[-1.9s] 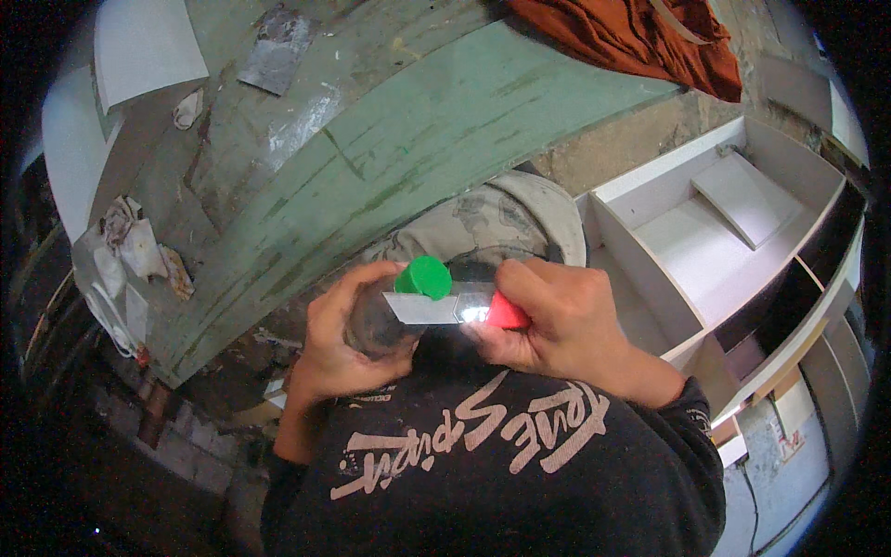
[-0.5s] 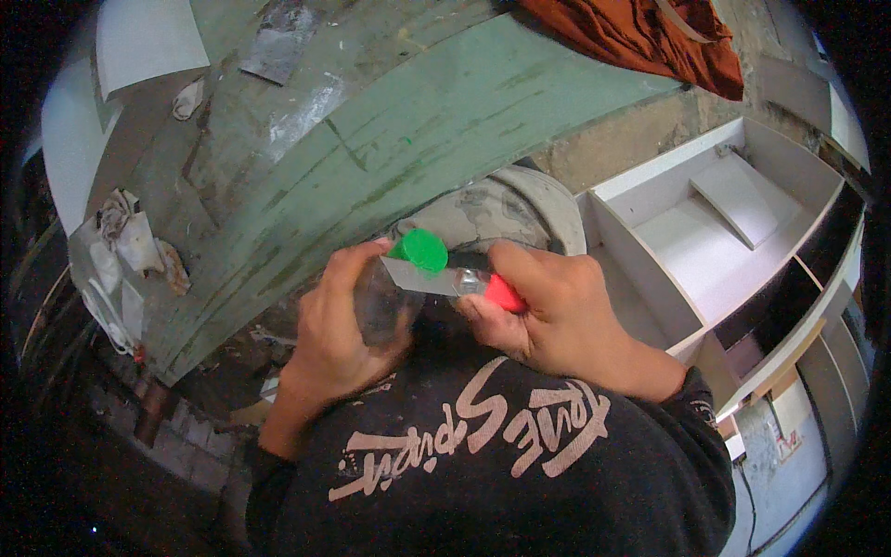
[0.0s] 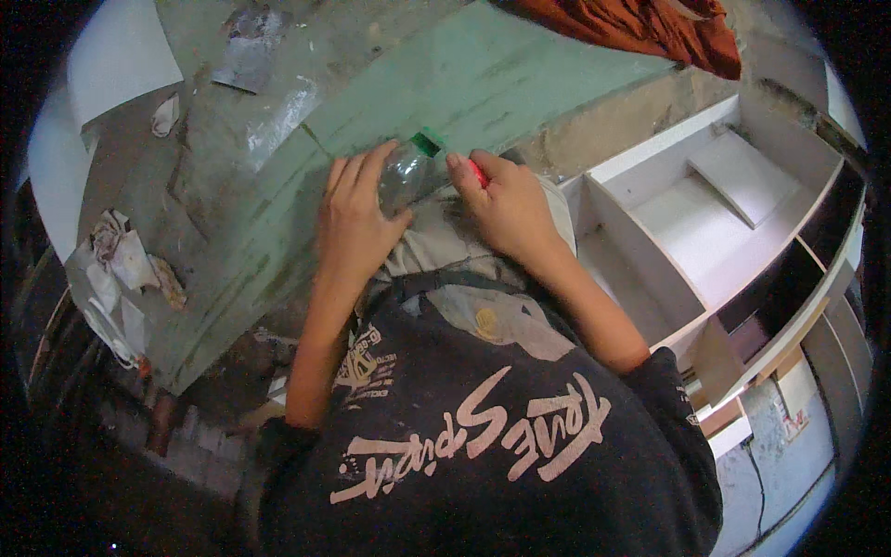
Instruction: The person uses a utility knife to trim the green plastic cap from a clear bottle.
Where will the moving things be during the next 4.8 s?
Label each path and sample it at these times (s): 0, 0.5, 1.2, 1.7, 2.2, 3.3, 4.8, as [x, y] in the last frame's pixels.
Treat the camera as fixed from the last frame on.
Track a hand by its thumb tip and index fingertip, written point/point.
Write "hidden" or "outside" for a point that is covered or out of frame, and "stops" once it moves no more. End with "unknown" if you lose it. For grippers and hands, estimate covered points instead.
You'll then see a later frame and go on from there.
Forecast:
red utility knife: [473, 171] [476, 177] [470, 173] [478, 184] [475, 173] [475, 198] [469, 188]
clear plastic bottle: [394, 181] [398, 176] [388, 166] [391, 166] [391, 162] [399, 177] [390, 161]
left hand: [402, 210]/[392, 145] [406, 198]/[400, 132] [419, 180]/[369, 151] [422, 178]/[372, 154] [422, 175]/[370, 151] [422, 188]/[390, 156] [415, 164]/[384, 143]
right hand: [448, 169]/[475, 189] [463, 162]/[467, 191] [456, 156]/[463, 193] [462, 163]/[468, 203] [459, 154]/[464, 189] [458, 184]/[471, 211] [455, 171]/[463, 208]

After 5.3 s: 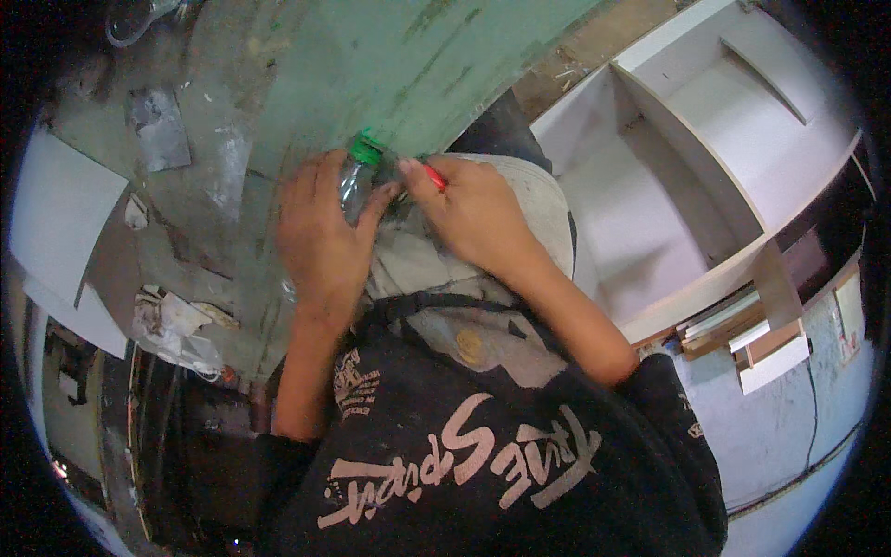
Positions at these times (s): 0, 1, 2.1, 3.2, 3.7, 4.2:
red utility knife: [433, 175] [420, 178] [468, 193] [485, 380] [470, 384] [444, 177]
clear plastic bottle: [348, 192] [334, 193] [385, 209] [344, 337] [334, 337] [367, 199]
green plastic bottle cap: [366, 148] [365, 151] [418, 171] [407, 315] [396, 309] [390, 148]
left hand: [387, 185]/[341, 154] [356, 204]/[308, 187] [402, 207]/[370, 179] [425, 327]/[323, 312] [421, 330]/[304, 315] [395, 208]/[340, 174]
right hand: [410, 170]/[438, 197] [398, 171]/[426, 198] [442, 179]/[464, 203] [456, 379]/[497, 334] [446, 371]/[502, 332] [422, 180]/[461, 177]

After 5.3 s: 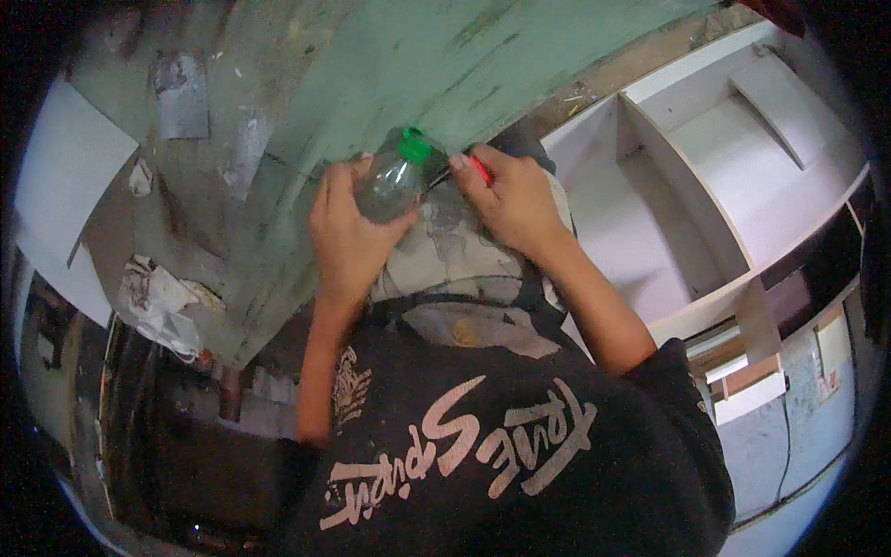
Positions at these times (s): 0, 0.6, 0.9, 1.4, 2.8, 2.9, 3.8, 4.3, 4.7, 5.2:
red utility knife: [477, 168] [452, 141] [434, 114] [422, 68] [437, 74] stops
clear plastic bottle: [387, 188] [319, 215] [315, 237] [315, 358] [374, 391] [370, 394] [353, 422] [340, 430] [309, 299] [276, 311]
green plastic bottle cap: [414, 145] [346, 140] [333, 162] [357, 287] [416, 440] [407, 407] [357, 462] [335, 466] [356, 411] [326, 428]
left hand: [408, 201]/[367, 165] [361, 213]/[299, 178] [358, 237]/[292, 206] [384, 325]/[285, 323] [349, 422]/[424, 404] [357, 420]/[425, 373] [355, 453]/[403, 392] [344, 458]/[387, 393] [364, 329]/[330, 248] [312, 429]/[234, 284]
right hand: [453, 166]/[478, 185] [409, 152]/[460, 141] [407, 136]/[437, 101] [406, 63]/[431, 16] [470, 443]/[408, 449] [449, 430]/[392, 418] [400, 468]/[283, 433] [371, 478]/[242, 422] [391, 439]/[214, 307] [366, 444]/[210, 352]

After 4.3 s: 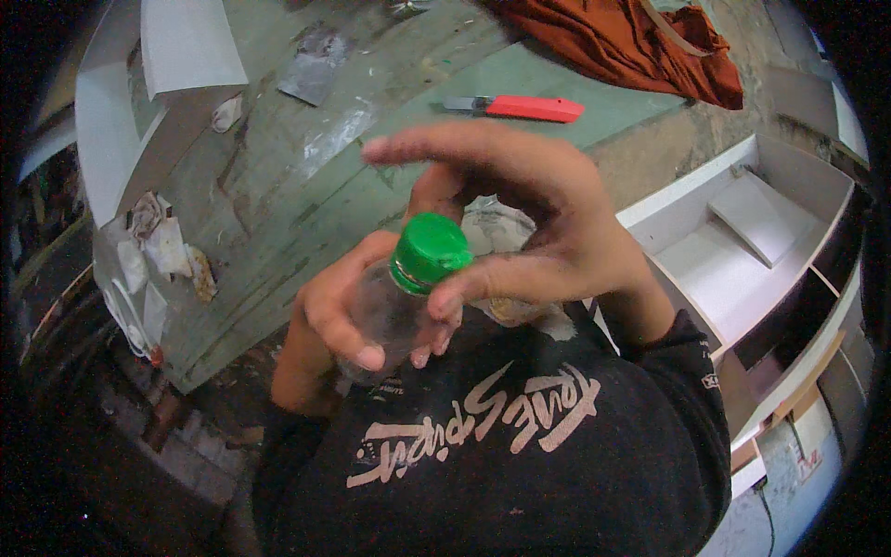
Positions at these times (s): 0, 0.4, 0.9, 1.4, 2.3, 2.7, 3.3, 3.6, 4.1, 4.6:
red utility knife: [517, 107] [517, 107] [517, 107] [517, 107] [609, 265] [602, 270] [587, 318] [584, 316] [598, 310] [612, 309]
clear plastic bottle: [387, 309] [377, 224] [360, 204] [338, 179] [338, 179] [338, 179] [338, 179] [338, 179] [338, 179] hidden
green plastic bottle cap: [433, 249] [512, 149] [460, 187] [435, 172] [388, 191] [382, 216] [352, 269] [344, 268] [365, 225] [404, 227]
left hand: [359, 371]/[447, 283] [407, 276]/[402, 203] [400, 241]/[379, 134] [438, 187]/[429, 147] [394, 251]/[353, 143] [392, 348]/[326, 183] [349, 333]/[283, 286] [289, 297]/[272, 269] [341, 277]/[322, 208] [390, 272]/[352, 183]
right hand: [450, 298]/[389, 152] [506, 215]/[493, 57] [451, 267]/[462, 72] [450, 225]/[452, 91] [604, 310]/[619, 221] [592, 326]/[643, 213] [580, 367]/[641, 238] [579, 366]/[645, 240] [587, 372]/[651, 241] [614, 365]/[653, 273]

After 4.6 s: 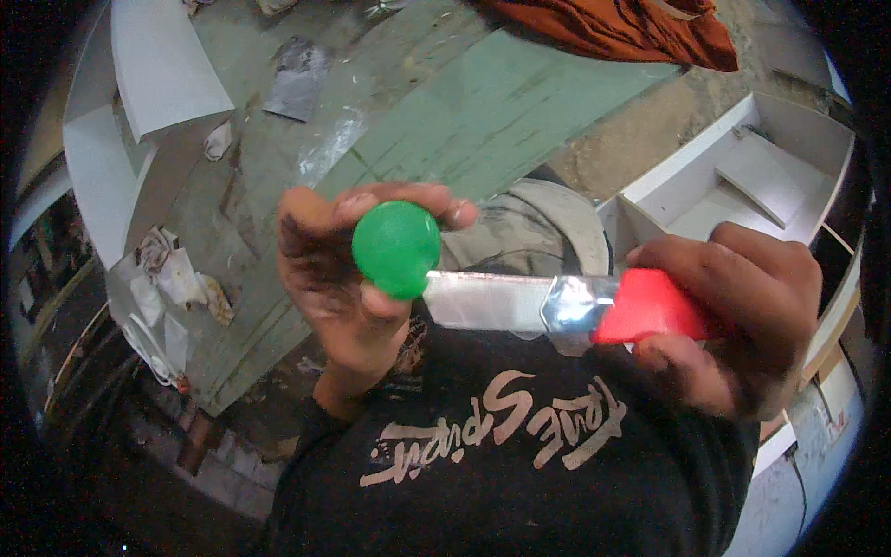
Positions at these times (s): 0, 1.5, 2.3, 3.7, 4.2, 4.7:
red utility knife: [624, 308] [522, 169] [522, 170] [530, 164] stops
green plastic bottle cap: [397, 248] [497, 140] stops
left hand: [386, 300]/[341, 206] [493, 153]/[479, 116] [494, 151]/[467, 115] [495, 154]/[477, 124] [497, 150]/[468, 143] [495, 154]/[471, 154]
right hand: [629, 367]/[665, 262] [513, 190]/[504, 198] [512, 192]/[507, 199] [516, 195]/[518, 206] [518, 196]/[522, 211] [517, 196]/[526, 208]

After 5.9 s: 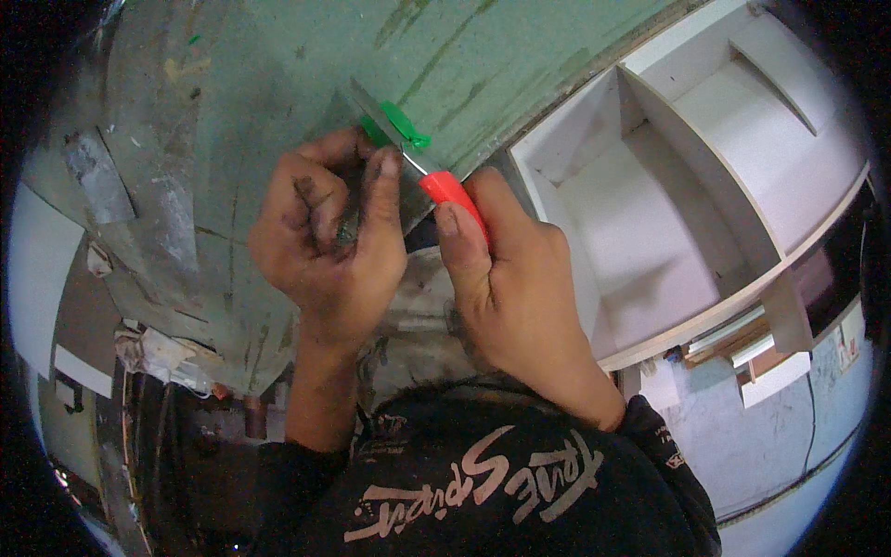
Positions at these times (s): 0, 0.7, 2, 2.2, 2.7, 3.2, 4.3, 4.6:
red utility knife: [441, 188] [457, 206] [445, 169] [442, 166] [440, 161] [441, 170] [428, 149] [435, 155]
green plastic bottle cap: [391, 127] [398, 128] [388, 116] [382, 117] [379, 115] [376, 111] [362, 106] [366, 108]
left hand: [384, 152]/[344, 215] [388, 153]/[341, 204] [376, 134]/[311, 184] [375, 128]/[305, 179] [380, 130]/[313, 175] [369, 125]/[300, 173] [346, 109]/[292, 163] [336, 103]/[273, 159]
right hand: [430, 217]/[467, 210] [449, 229]/[477, 227] [439, 196]/[469, 197] [439, 190]/[467, 187] [434, 189]/[461, 183] [438, 197]/[468, 200] [423, 179]/[459, 175] [434, 181]/[463, 179]

